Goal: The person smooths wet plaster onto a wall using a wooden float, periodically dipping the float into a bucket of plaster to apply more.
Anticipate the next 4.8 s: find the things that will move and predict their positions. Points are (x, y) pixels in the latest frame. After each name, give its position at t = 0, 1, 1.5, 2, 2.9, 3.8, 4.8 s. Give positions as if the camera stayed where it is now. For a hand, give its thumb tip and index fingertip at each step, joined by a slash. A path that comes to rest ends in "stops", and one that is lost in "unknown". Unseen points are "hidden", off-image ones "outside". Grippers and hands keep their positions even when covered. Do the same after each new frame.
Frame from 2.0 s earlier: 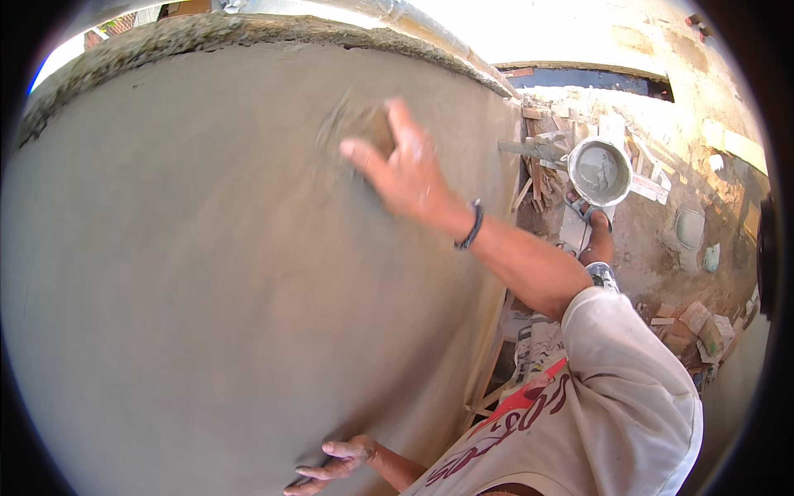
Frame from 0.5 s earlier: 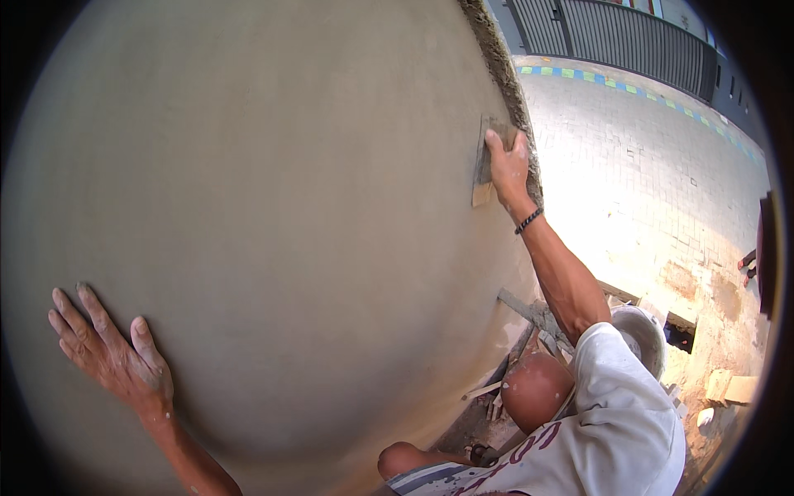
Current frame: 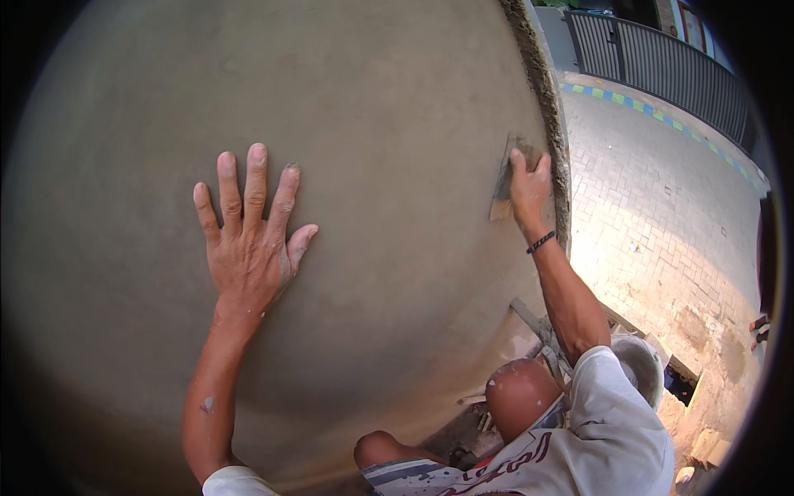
wooden plastering float: (514, 175) (446, 124) (275, 155) (397, 276) (473, 196) (518, 168) (630, 371)
left hand: (312, 224)/(288, 163) (222, 209)/(161, 174) (205, 260)/(156, 235) (267, 253)/(227, 211) (376, 182)/(369, 123) unknown
right hand: (501, 148)/(517, 150) (424, 109)/(448, 97) (301, 170)/(293, 136) (412, 268)/(413, 241) (473, 203)/(490, 199) (513, 153)/(524, 156) (622, 347)/(625, 351)

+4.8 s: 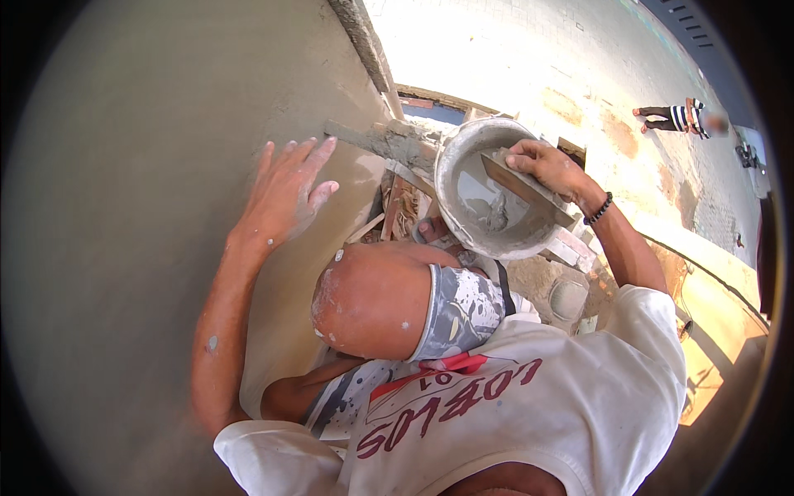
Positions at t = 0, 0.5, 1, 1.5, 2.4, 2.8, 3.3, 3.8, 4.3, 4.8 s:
wooden plastering float: (526, 188) (502, 220) (522, 204) outside hidden hidden hidden hidden (30, 205) hidden
left hand: (327, 182)/(325, 139) (348, 203)/(346, 168) (294, 195)/(287, 154) unknown
right hand: (505, 160)/(510, 161) (478, 199)/(484, 202) (503, 176)/(491, 181) unknown

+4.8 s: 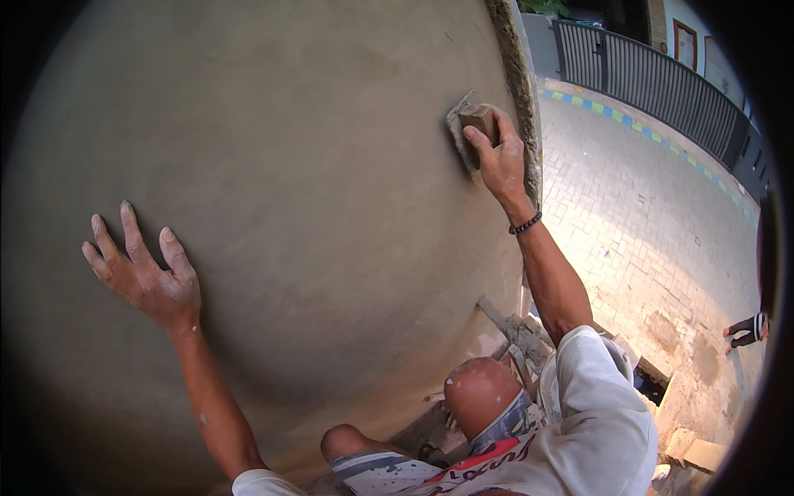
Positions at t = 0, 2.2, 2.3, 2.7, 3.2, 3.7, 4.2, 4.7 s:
wooden plastering float: (473, 133) (586, 397) (581, 371) (494, 155) (500, 107) (477, 140) (468, 145) (433, 240)
right hand: (464, 136)/(477, 115) (586, 376)/(575, 381) (586, 341)/(573, 342) (489, 153)/(499, 130) (496, 106)/(504, 86) (473, 147)/(487, 125) (469, 159)/(477, 130) (439, 256)/(434, 229)

